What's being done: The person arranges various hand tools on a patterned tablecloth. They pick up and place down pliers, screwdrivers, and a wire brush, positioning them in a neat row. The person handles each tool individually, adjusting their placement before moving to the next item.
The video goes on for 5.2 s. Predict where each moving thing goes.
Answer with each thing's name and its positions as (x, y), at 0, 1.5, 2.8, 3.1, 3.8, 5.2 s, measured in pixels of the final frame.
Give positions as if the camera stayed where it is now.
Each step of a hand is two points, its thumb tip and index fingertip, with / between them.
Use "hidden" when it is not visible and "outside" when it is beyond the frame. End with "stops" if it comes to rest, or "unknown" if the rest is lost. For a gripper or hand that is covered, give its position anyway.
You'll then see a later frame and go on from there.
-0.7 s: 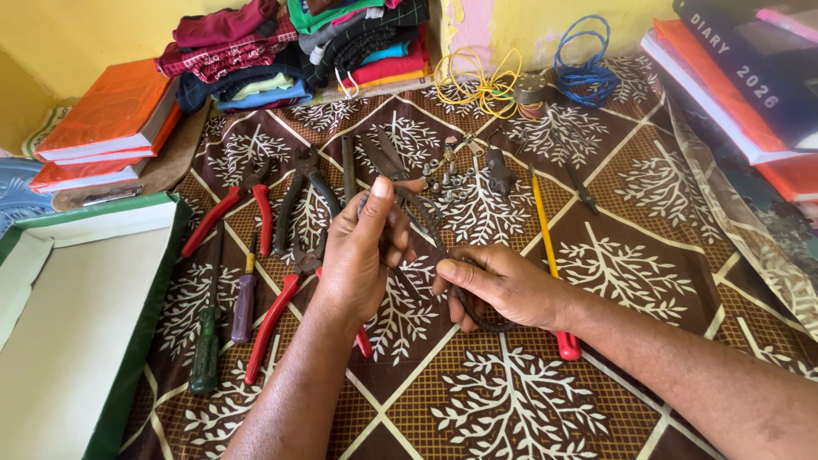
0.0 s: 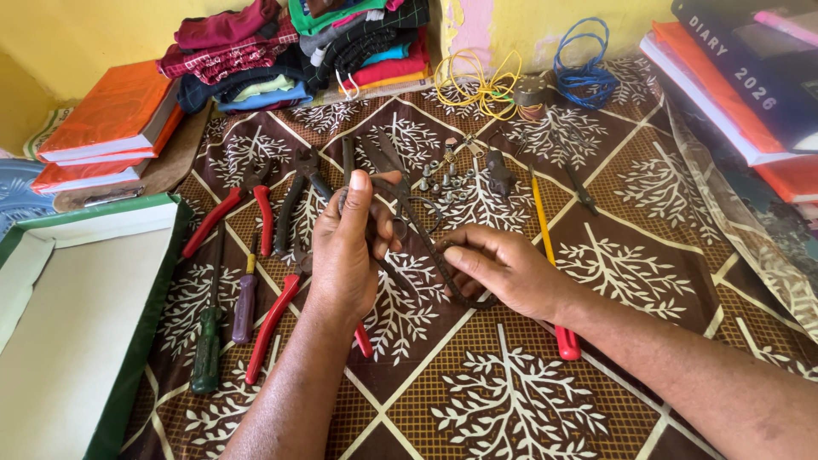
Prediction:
rusty S-shaped metal hook: (424, 243) (410, 241) (422, 294) (431, 296) (459, 226) (443, 217)
left hand: (358, 175)/(396, 182) (335, 170)/(376, 182) (407, 210)/(421, 232) (431, 234)/(436, 261) (408, 196)/(447, 230) (433, 219)/(438, 235)
right hand: (453, 256)/(438, 254) (455, 266)/(421, 245) (432, 339)/(423, 302) (439, 328)/(438, 292) (478, 216)/(475, 218) (453, 191)/(448, 212)

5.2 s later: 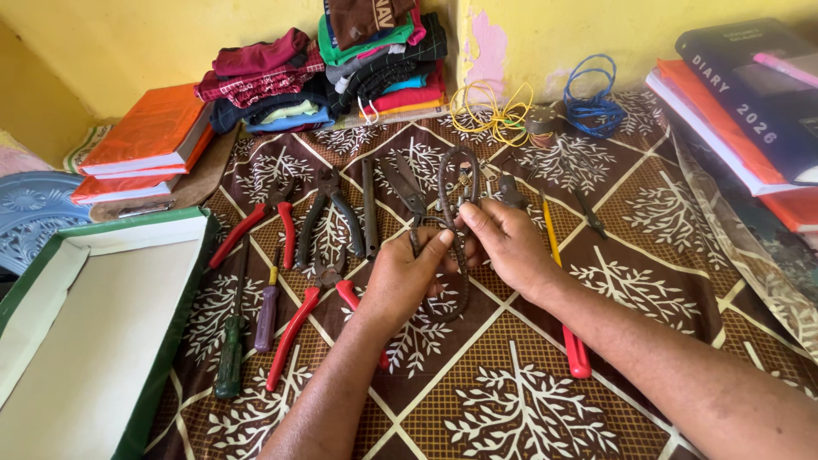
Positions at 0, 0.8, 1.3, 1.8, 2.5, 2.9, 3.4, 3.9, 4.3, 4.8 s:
rusty S-shaped metal hook: (456, 235) (458, 242) (461, 243) (460, 244) (461, 240) (461, 240) (461, 240) (459, 240) (458, 240) (492, 228)
left hand: (447, 237)/(452, 251) (461, 248)/(457, 260) (466, 252)/(459, 260) (443, 224)/(451, 258) (445, 227)/(442, 244) (439, 226)/(433, 247) (438, 227)/(431, 246) (437, 227)/(431, 248) (437, 225)/(431, 249) (432, 220)/(432, 248)
right hand: (467, 211)/(461, 231) (463, 224)/(461, 239) (467, 227)/(469, 242) (468, 229)/(460, 238) (457, 241)/(444, 238) (456, 240)/(444, 239) (458, 242)/(451, 252) (458, 241)/(448, 245) (456, 241)/(447, 248) (476, 214)/(463, 218)

